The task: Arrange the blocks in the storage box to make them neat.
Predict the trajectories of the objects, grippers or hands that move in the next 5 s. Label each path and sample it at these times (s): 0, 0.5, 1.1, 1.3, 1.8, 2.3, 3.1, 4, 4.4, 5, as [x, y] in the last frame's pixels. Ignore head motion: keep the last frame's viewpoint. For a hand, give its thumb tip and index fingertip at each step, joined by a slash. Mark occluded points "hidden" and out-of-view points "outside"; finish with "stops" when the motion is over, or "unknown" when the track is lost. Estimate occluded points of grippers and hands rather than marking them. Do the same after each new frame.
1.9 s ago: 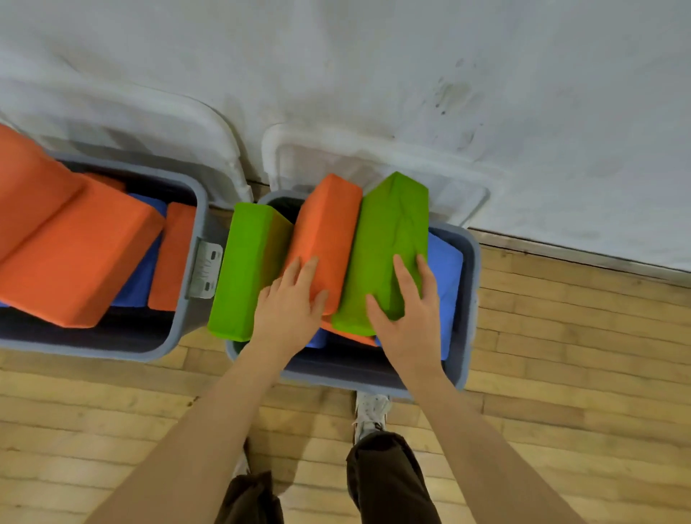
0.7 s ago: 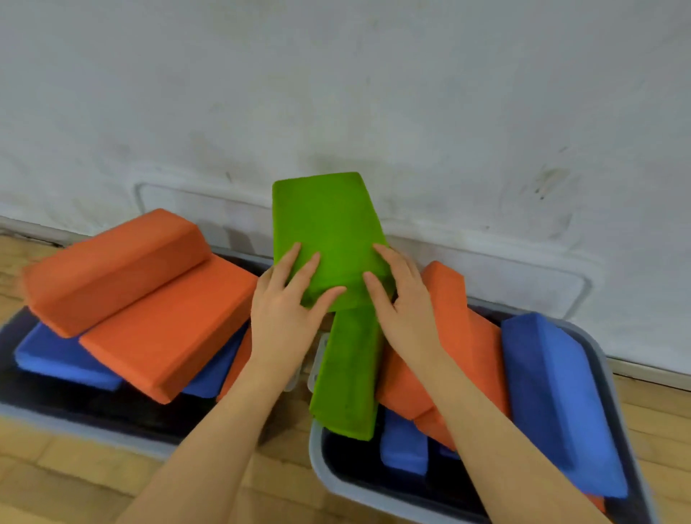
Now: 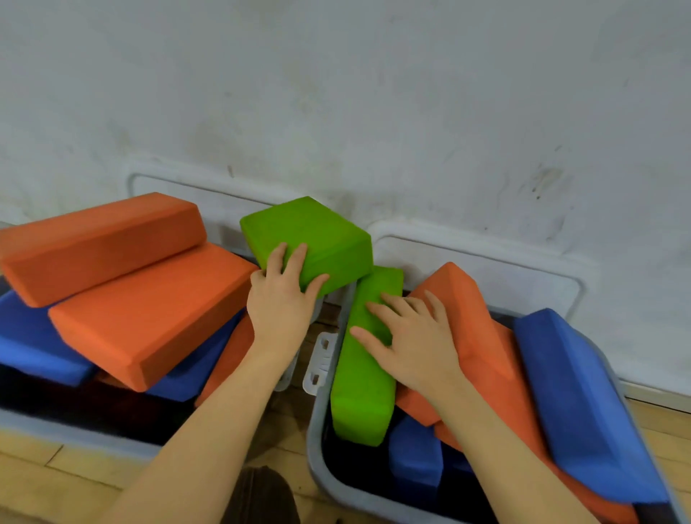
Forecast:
green foam block: [307, 242] [309, 254] [306, 257] [311, 260] [318, 302] stops
green foam block: [365, 362] [383, 363] [394, 338] [407, 329] [416, 285] [328, 274] [292, 232] [321, 237] stops
orange foam block: [459, 319] [459, 319] [459, 319] [459, 319] [459, 319] [459, 319] [459, 319] [459, 319] [414, 357] [452, 268]
orange foam block: [507, 389] [507, 389] [507, 389] [507, 389] [507, 389] [507, 389] [507, 389] [507, 389] [498, 386] [536, 300]
left hand: [323, 277]/[303, 248] [331, 307]/[317, 277] [322, 316]/[314, 282] [331, 331]/[330, 295] [378, 319]/[369, 272] [325, 337]/[308, 280] [303, 293]/[287, 256] [401, 348]/[387, 315] [420, 419]/[427, 348] [462, 363]/[463, 288]
right hand: [352, 324]/[371, 316] [374, 326]/[394, 282] [376, 321]/[395, 282] [397, 311]/[422, 271] [424, 273]/[455, 228] [344, 289]/[355, 261] [344, 297]/[346, 264] [440, 352]/[438, 326] [461, 453]/[461, 389] [501, 359]/[525, 303]

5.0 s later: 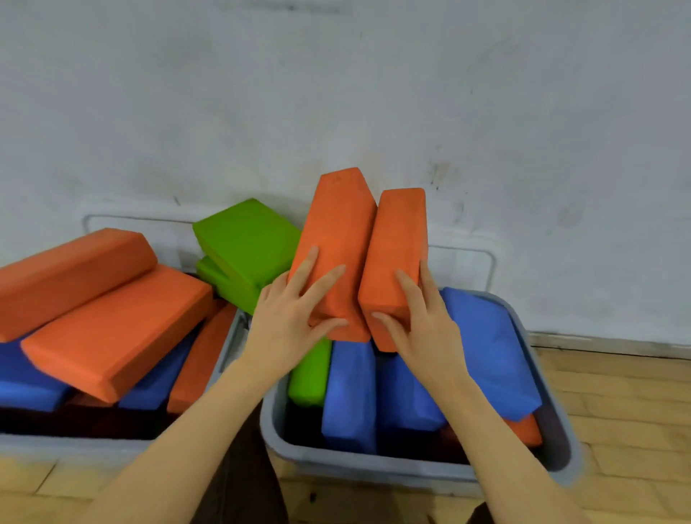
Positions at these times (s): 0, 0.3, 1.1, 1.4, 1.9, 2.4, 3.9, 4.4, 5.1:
orange foam block: [336, 251] [272, 202] [230, 217] [250, 249] stops
orange foam block: [395, 265] [348, 199] [283, 183] [334, 145] [217, 149] [203, 172] [226, 210] stops
green foam block: [311, 375] [311, 375] [311, 375] [311, 375] [311, 375] [311, 375] [326, 342] [322, 324] [329, 342]
blue foam block: [350, 394] [350, 394] [350, 394] [350, 394] [350, 394] [350, 394] [360, 357] [351, 344] [363, 353]
left hand: [347, 319]/[342, 264] [293, 254]/[264, 200] [281, 276]/[267, 230] [331, 240]/[305, 183] [221, 221]/[209, 181] [210, 219]/[200, 192] [340, 370]/[337, 338] [335, 348]/[328, 338] [363, 384]/[350, 333]
right hand: [375, 312]/[394, 269] [341, 258]/[370, 206] [291, 238]/[317, 187] [353, 195]/[388, 143] [281, 190]/[295, 161] [267, 212]/[273, 169] [361, 374]/[364, 343] [354, 333]/[360, 313] [373, 342]/[381, 323]

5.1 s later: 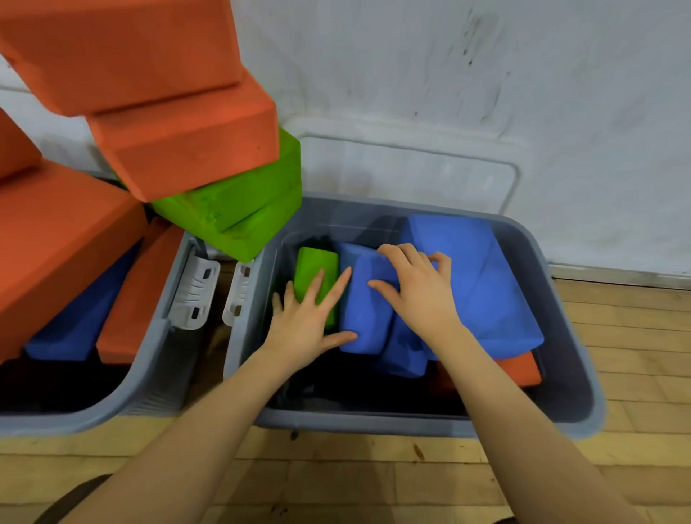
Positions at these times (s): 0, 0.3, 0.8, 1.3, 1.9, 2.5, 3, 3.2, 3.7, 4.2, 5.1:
blue foam block: [480, 283] [480, 283] [480, 283] [480, 283] [480, 283] [480, 283] [449, 261] [452, 263] [478, 284] [521, 254] hidden
green foam block: [315, 281] [291, 286] [291, 286] [294, 284] [309, 257] [310, 260] [305, 255] [308, 259] [315, 249] stops
blue foam block: [367, 299] [373, 282] [366, 272] [356, 272] [364, 262] [350, 265] [358, 290] stops
left hand: [358, 330]/[343, 269] [359, 310]/[355, 270] [357, 307]/[349, 256] [330, 327]/[314, 273] [332, 297]/[324, 246] [331, 306]/[326, 255] [346, 320]/[351, 274] [347, 310]/[347, 268] [399, 254]/[377, 221] [410, 255]/[392, 218] [270, 290]/[256, 221]
right hand: [373, 280]/[383, 255] [370, 315]/[382, 266] [366, 312]/[373, 273] [342, 296]/[365, 244] [361, 302]/[368, 250] [341, 313]/[344, 263] [401, 296]/[414, 251] [405, 295]/[417, 245] [428, 310]/[427, 274] [444, 288]/[444, 246] [272, 318]/[279, 204]

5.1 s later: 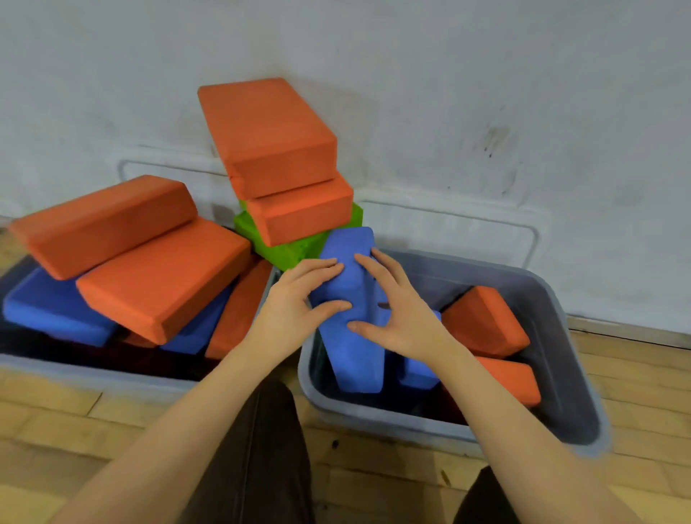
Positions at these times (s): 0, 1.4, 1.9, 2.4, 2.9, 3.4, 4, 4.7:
blue foam block: [349, 308] [360, 337] [363, 335] [355, 327] [358, 337] [356, 346] stops
blue foam block: [399, 315] [399, 315] [399, 315] [392, 310] [395, 301] [399, 310] [393, 291] [395, 294]
blue foam block: [419, 367] [427, 340] [426, 315] [428, 299] stops
left hand: [347, 305]/[342, 263] [377, 326]/[362, 286] [383, 327]/[365, 286] [376, 325]/[358, 289] [375, 339]/[358, 311] [374, 330]/[356, 316] [373, 332]/[357, 312] [378, 334]/[360, 299]
right hand: [346, 323]/[356, 254] [412, 350]/[421, 324] [406, 321]/[411, 304] [375, 319]/[369, 300] [376, 314]/[372, 292] [381, 323]/[400, 297] [379, 303]/[394, 281] [367, 292]/[369, 273]

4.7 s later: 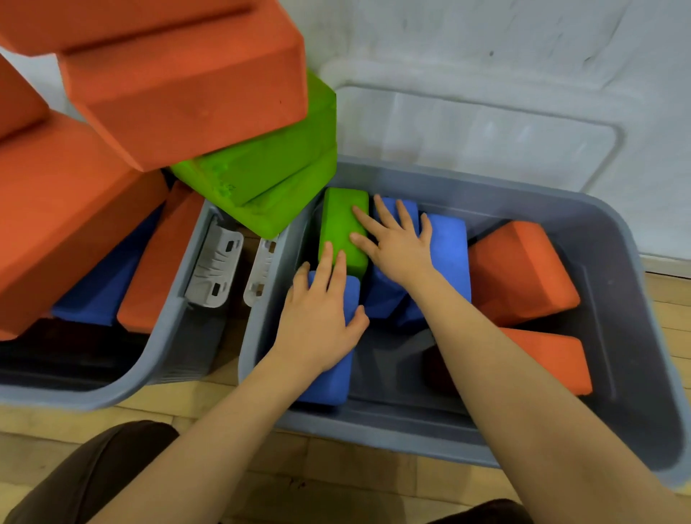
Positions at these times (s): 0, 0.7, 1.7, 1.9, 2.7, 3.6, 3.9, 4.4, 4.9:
orange foam block: [540, 361] [540, 361] [503, 360] [504, 358] [495, 329] [404, 321] [393, 351] [398, 348] [388, 347]
left hand: [365, 303]/[339, 249] [354, 306]/[333, 259] [461, 322]/[466, 268] [495, 371]/[498, 302] [531, 340]/[485, 247] [454, 402]/[399, 281] [401, 365]/[375, 304] [362, 286]/[357, 247] [358, 275]/[356, 243]
right hand: [353, 233]/[357, 205] [375, 254]/[378, 225] [510, 369]/[515, 310] [515, 390]/[516, 313] [539, 315]/[562, 228] [438, 295]/[442, 231] [414, 339]/[410, 301] [396, 301]/[400, 266] [383, 297]/[387, 269]

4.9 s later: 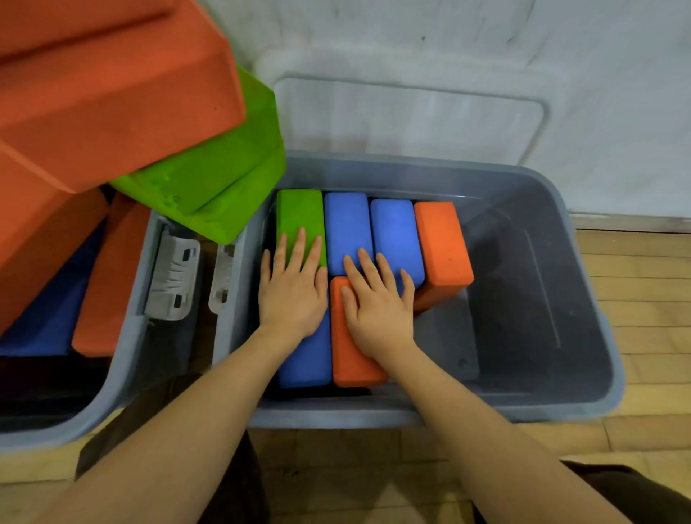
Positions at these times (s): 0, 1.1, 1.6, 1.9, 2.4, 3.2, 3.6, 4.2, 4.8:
orange foam block: [119, 97] [119, 97] [119, 97] [74, 87] [156, 51] [528, 30] [478, 231] [460, 218] [505, 215]
orange foam block: [65, 19] [65, 19] outside outside outside outside [403, 153] [364, 181] [399, 183]
left hand: [321, 268]/[315, 236] outside unknown
right hand: [348, 286]/[348, 258] outside outside outside [127, 208]/[29, 60] outside [533, 192]/[560, 144] [474, 217]/[480, 131] [578, 225]/[598, 139]

